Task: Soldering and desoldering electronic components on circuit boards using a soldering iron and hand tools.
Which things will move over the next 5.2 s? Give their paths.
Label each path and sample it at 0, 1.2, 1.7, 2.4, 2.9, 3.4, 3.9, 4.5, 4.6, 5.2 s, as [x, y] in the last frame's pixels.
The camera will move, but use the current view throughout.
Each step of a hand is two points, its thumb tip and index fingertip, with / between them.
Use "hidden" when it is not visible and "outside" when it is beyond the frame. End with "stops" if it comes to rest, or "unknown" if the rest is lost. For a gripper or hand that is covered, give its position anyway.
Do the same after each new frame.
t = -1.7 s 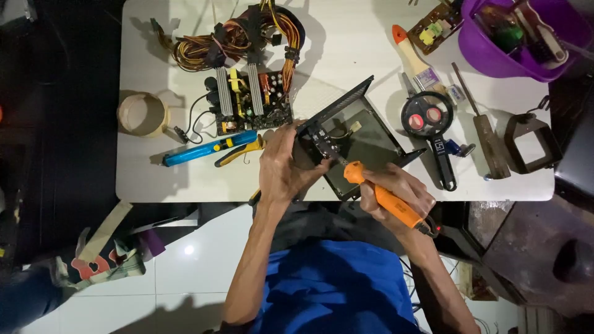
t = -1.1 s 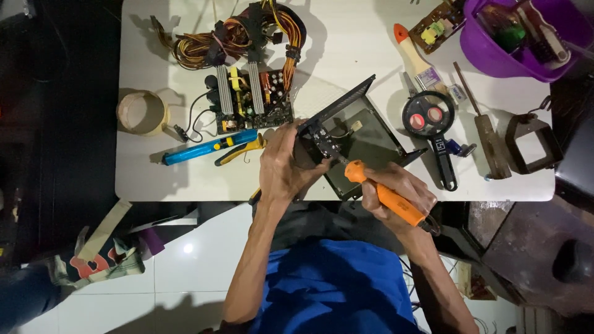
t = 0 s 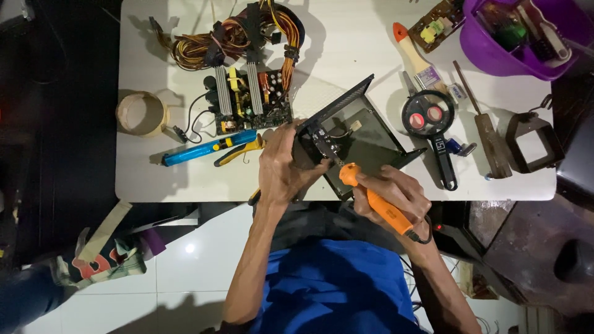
orange soldering iron: [373, 197] [382, 193] [384, 190] [384, 185] [387, 186] [387, 183] [388, 183] [387, 187] [384, 187] [391, 184]
right hand: [368, 190]/[378, 177] [366, 190]/[375, 174] [366, 182]/[372, 175] [369, 174]/[371, 167] [371, 168]/[371, 162] [373, 167]/[373, 164] [373, 166]/[373, 166] [374, 172]/[373, 168] [371, 173]/[373, 171] [375, 169]/[377, 165]

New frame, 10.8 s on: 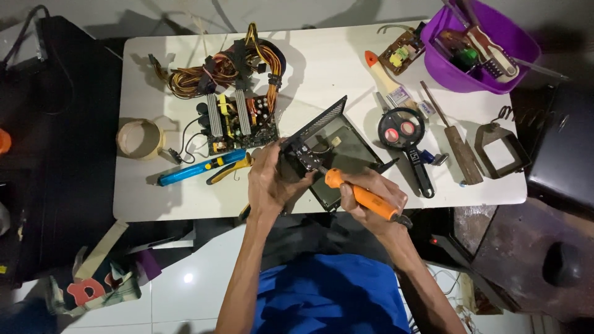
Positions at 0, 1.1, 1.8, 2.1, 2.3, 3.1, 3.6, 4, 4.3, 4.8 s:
orange soldering iron: [358, 194] [362, 190] [364, 190] [358, 194] [369, 189] [363, 189] stops
right hand: [344, 185]/[346, 179] [347, 177]/[347, 174] [346, 174]/[346, 172] [346, 185]/[348, 179] [354, 175]/[353, 174] [352, 178]/[350, 175] [349, 179]/[349, 176] stops

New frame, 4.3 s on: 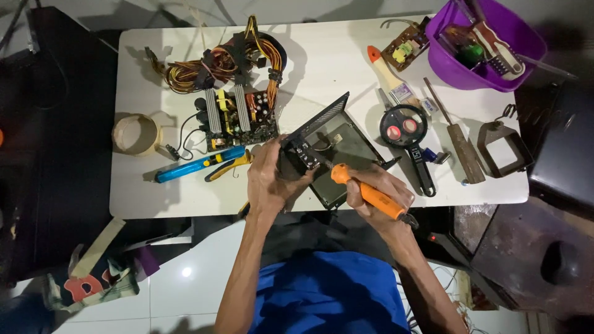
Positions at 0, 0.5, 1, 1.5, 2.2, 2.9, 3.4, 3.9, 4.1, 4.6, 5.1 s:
right hand: [349, 180]/[351, 175] [349, 178]/[360, 177] [348, 181]/[360, 176] [347, 179]/[362, 176] [347, 180]/[353, 176] [351, 180]/[351, 179] [351, 182]/[355, 176] [351, 181]/[354, 178] [351, 180]/[353, 180] [353, 180]/[355, 179] [356, 169]/[354, 174]

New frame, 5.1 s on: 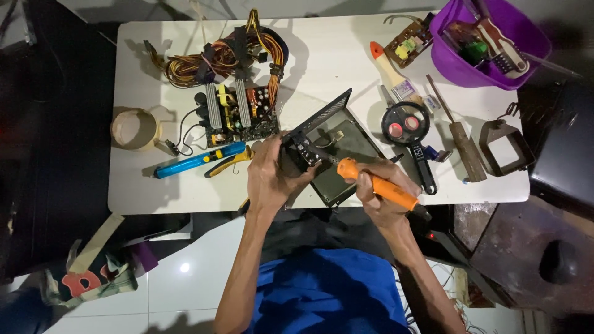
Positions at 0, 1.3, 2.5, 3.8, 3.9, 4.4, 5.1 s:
orange soldering iron: [374, 184] [388, 178] [423, 197] [363, 244] [363, 248] [368, 242] [405, 163]
thin solder wire: hidden hidden hidden hidden [323, 243] [331, 225] [285, 160]
left hand: [310, 167]/[287, 130] [312, 166]/[291, 130] [227, 187]/[231, 176] [294, 244]/[292, 242] [317, 246]/[318, 245] [327, 224]/[329, 229] [279, 164]/[283, 165]
right hand: [358, 166]/[356, 171] [377, 166]/[371, 162] [427, 207]/[425, 182] [357, 244]/[346, 224] [355, 247]/[347, 229] [349, 232]/[349, 235] [388, 161]/[398, 131]

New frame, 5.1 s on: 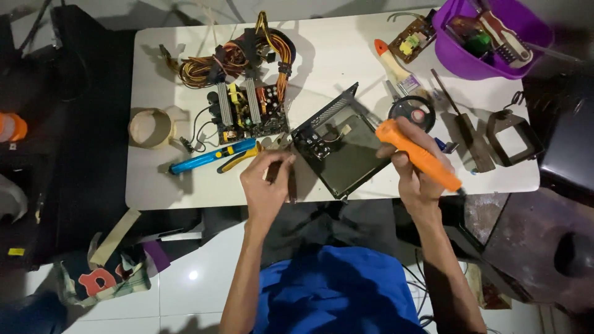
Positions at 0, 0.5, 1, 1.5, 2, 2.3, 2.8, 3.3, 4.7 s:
orange soldering iron: [411, 150] [396, 122] [389, 125] [385, 125] [385, 136] [378, 186] [366, 194] [364, 194] [360, 192]
thin solder wire: [294, 151] [297, 142] [299, 142] [300, 142] [298, 143] [297, 143] [301, 147] stops
left hand: [289, 155]/[293, 156] [290, 145]/[292, 147] [293, 144]/[293, 146] [293, 145]/[293, 146] [290, 145]/[293, 148] [291, 145]/[291, 147] [295, 146]/[294, 147] stops
right hand: [394, 148]/[403, 120] [381, 124]/[381, 123] [375, 117]/[377, 117] [371, 119]/[374, 114] [365, 130]/[370, 125] [355, 179]/[363, 171] [348, 182]/[359, 177] stops

